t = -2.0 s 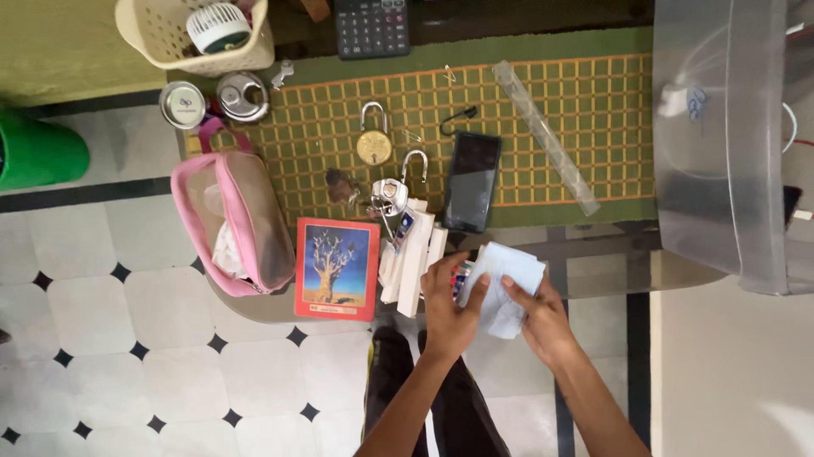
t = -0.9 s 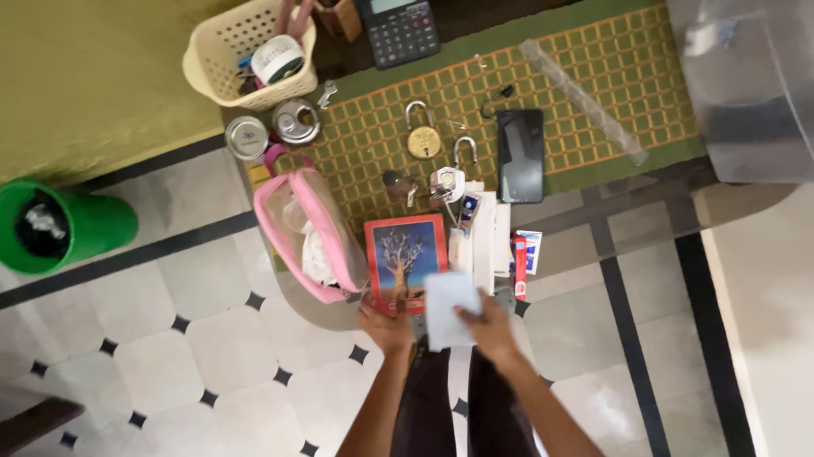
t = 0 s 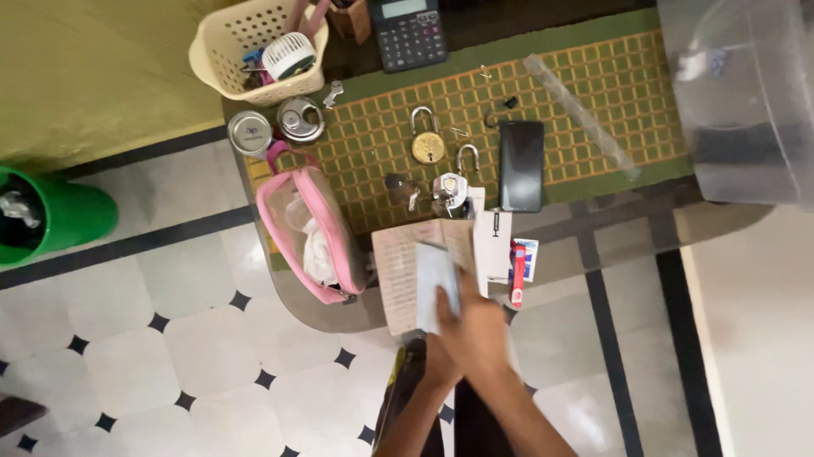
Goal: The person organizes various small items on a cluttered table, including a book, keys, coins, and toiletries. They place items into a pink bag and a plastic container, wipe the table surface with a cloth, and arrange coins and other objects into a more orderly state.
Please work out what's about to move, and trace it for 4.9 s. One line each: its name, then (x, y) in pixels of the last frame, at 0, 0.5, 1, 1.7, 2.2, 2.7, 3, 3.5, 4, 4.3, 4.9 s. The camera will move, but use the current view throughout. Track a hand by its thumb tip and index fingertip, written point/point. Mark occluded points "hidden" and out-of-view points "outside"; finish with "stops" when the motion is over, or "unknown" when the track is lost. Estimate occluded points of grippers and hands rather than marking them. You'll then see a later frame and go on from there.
light blue folded papers: (435, 282) (423, 263) hidden hidden hidden hidden hidden hidden hidden hidden hidden
red notebook with tree picture: (413, 273) (425, 285) (420, 296) (513, 337) (423, 247) (460, 161) hidden hidden hidden hidden hidden
brass padlock: (427, 146) (427, 146) (427, 146) (427, 146) (427, 146) (427, 146) (427, 146) (427, 146) (427, 146) (427, 146) (407, 219)
silver padlock with keys: (450, 189) (450, 189) (450, 189) (450, 189) (450, 189) (450, 189) (450, 189) (450, 189) (450, 189) (450, 189) (432, 250)
left hand: (473, 314)/(459, 291) (385, 287)/(391, 284) (393, 301)/(397, 298) (499, 332)/(495, 312) (409, 241)/(408, 235) (436, 168)/(436, 160) (443, 163)/(442, 158) (510, 290)/(513, 281) (435, 365)/(456, 343) (430, 379)/(420, 350) (415, 238)/(397, 217)
right hand: (442, 292)/(459, 266) (439, 286)/(462, 255) (458, 330)/(454, 310) (536, 358)/(524, 346) (451, 273)/(443, 265) (479, 256)/(479, 246) (473, 257)/(473, 248) (525, 298)/(533, 295) (480, 385)/(483, 362) (459, 360)/(426, 340) (417, 259)/(448, 241)

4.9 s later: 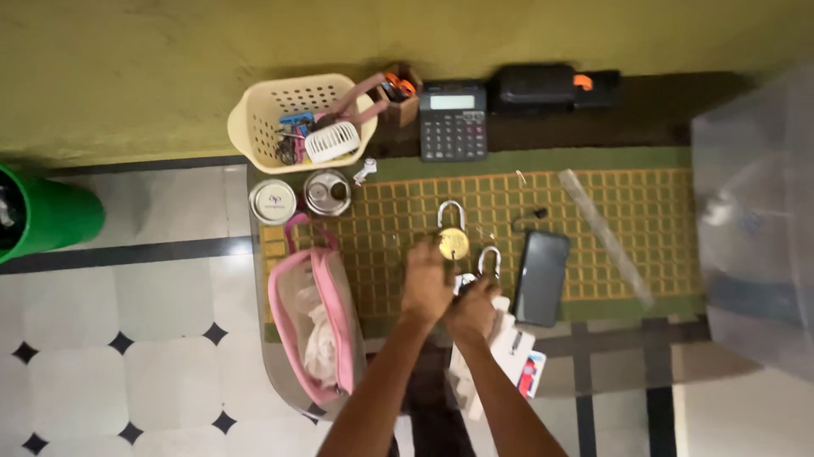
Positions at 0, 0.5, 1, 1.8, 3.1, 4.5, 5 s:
brass padlock: (453, 242) (411, 206) (411, 197) stops
silver padlock with keys: (468, 284) (444, 206) (433, 203) (448, 205) stops
brown key fob with key: (412, 278) (412, 278) (412, 278) (427, 273) (398, 229) stops
safety pin: (487, 223) (487, 223) (487, 223) (487, 223) (492, 227) (438, 283) (419, 290)
left hand: (454, 267)/(438, 237) (420, 224)/(400, 186) (388, 209)/(389, 185) (428, 251)/(422, 230) (411, 272)/(410, 230) (431, 293)/(435, 285) (411, 303)/(419, 298)
right hand: (447, 291)/(486, 276) (429, 235)/(459, 201) (420, 230)/(452, 195) (478, 250)/(460, 258) (498, 209)/(497, 197) (452, 292)/(457, 275) (427, 304)/(432, 283)

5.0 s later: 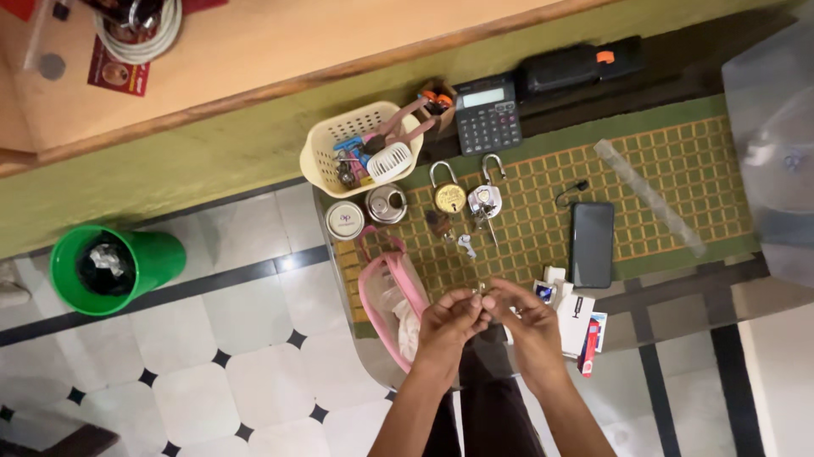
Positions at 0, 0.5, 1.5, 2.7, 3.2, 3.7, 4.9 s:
pink zippered pouch: (394, 305) (394, 305) (394, 305) (413, 321) (382, 311) stops
round clear plastic container: hidden hidden hidden (394, 301) (492, 283) (514, 275) (461, 286)
left hand: (476, 303)/(481, 296) (420, 343)/(426, 332) (408, 344)/(408, 336) (390, 295)/(377, 270) (502, 335)/(479, 246) (522, 309)/(501, 245) (435, 309)/(427, 294)
right hand: (491, 303)/(491, 281) (430, 336)/(424, 327) (424, 343)/(421, 335) (449, 312)/(432, 312) (513, 310)/(516, 328) (556, 297)/(554, 314) (473, 340)/(473, 303)

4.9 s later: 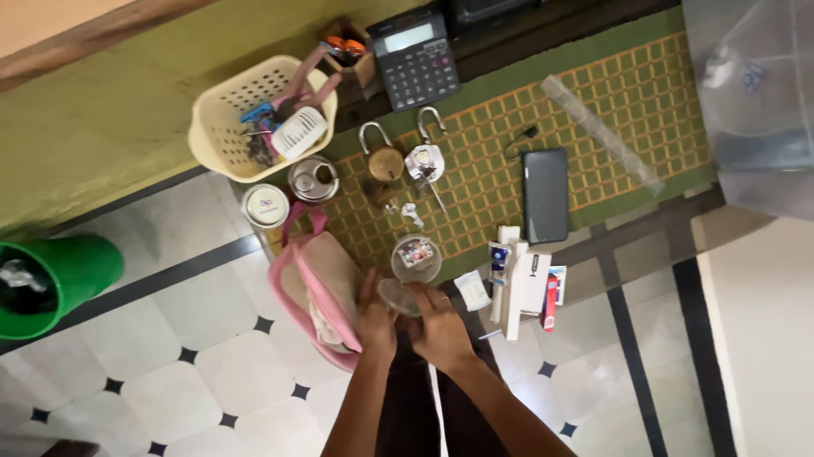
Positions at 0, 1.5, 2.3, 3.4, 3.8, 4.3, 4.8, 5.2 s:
long white box: (516, 289) (516, 289) (516, 289) (508, 268) (472, 278) (448, 274) (446, 266) (459, 260)
red and blue toothpaste box: (549, 301) (549, 301) (549, 301) (576, 290) (578, 270) (572, 273) (517, 227) (630, 229)
white and yellow tube: hidden hidden hidden hidden (518, 243) (518, 243) (537, 233) (557, 221)
blue and white sachet: (558, 284) (558, 284) (558, 284) (558, 284) (557, 264) (552, 264) (548, 266) (545, 268)
left hand: (380, 288)/(374, 271) (387, 239)/(382, 222) (425, 253)/(422, 238) (502, 293)/(488, 272) (471, 287)/(456, 271) (463, 279)/(447, 280) (461, 277)/(449, 276) (465, 278)/(453, 264)
right hand: (413, 322)/(409, 284) (424, 254)/(416, 229) (541, 235)/(541, 230) (555, 295)/(567, 290) (556, 271)/(574, 264) (549, 271)/(551, 270) (506, 237)/(527, 238) (583, 227)/(581, 213)

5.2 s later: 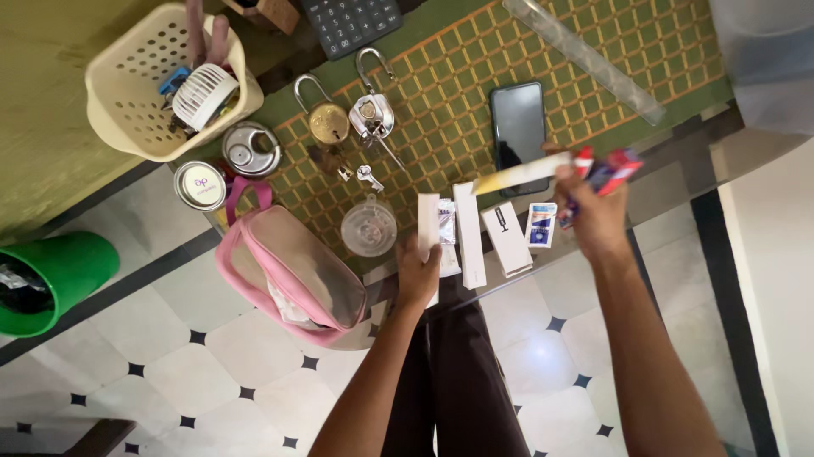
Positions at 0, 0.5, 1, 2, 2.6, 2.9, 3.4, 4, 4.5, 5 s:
white razor box: (506, 239) (506, 239) (506, 238) (531, 286) (473, 333) (503, 298) (502, 307) (512, 304) (523, 298) (525, 295)
red and blue toothpaste box: (610, 174) (592, 216) (601, 192) (604, 210) stops
white and yellow tube: (521, 173) (562, 214) (573, 218) (592, 226) stops
left hand: (438, 248)/(425, 233) (459, 252)/(459, 237) (512, 262)/(513, 256) (526, 303)/(522, 264) (504, 319)/(493, 301) (499, 317)/(494, 305) (511, 322)/(491, 284) (516, 317)/(502, 282) (533, 316)/(517, 269) (540, 324)/(521, 273)
right hand: (555, 176)/(556, 159) (590, 190)/(565, 176) (580, 203)/(609, 180) (565, 293)/(563, 279) (529, 285)/(504, 287) (524, 294)/(506, 283) (576, 266)/(565, 256) (543, 297)/(543, 285) (554, 302)/(547, 272) (560, 286)/(550, 257)

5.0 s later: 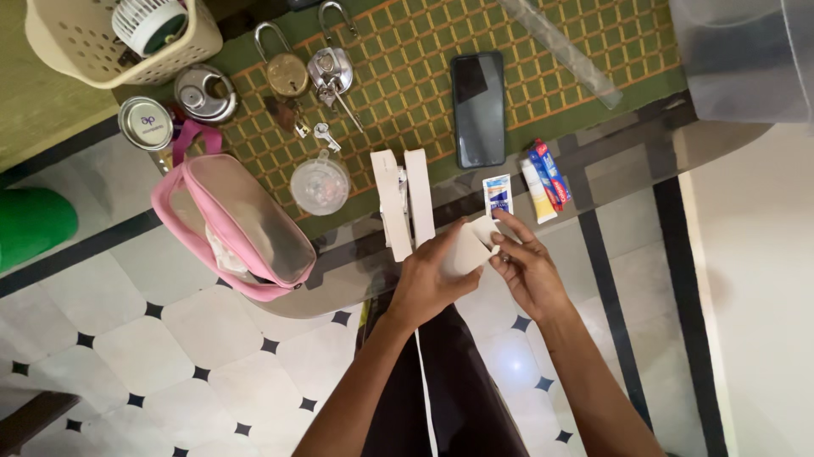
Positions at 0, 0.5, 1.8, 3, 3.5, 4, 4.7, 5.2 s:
long white box: (390, 204) (390, 204) (390, 204) (421, 221) (448, 244) (424, 217) (471, 206) (426, 202)
long white box: (418, 197) (418, 197) (438, 197) (453, 216) (486, 193) (520, 216) (491, 209) (449, 206)
white razor box: (468, 249) (461, 247) (467, 223) (479, 207) (479, 207) (479, 207) (458, 232) (443, 250)
left hand: (478, 273)/(461, 219) (469, 269)/(459, 217) (448, 203)/(418, 165) (425, 260)/(407, 219) (450, 272)/(443, 233) (433, 245)/(411, 206) (459, 251)/(454, 213) (454, 236)/(439, 212)
right hand: (504, 242)/(498, 215) (492, 239)/(479, 227) (485, 202)/(483, 196) (443, 206)/(446, 197) (455, 198)/(473, 200) (491, 230)/(521, 214) (461, 224)/(487, 216) (471, 227)/(451, 221)

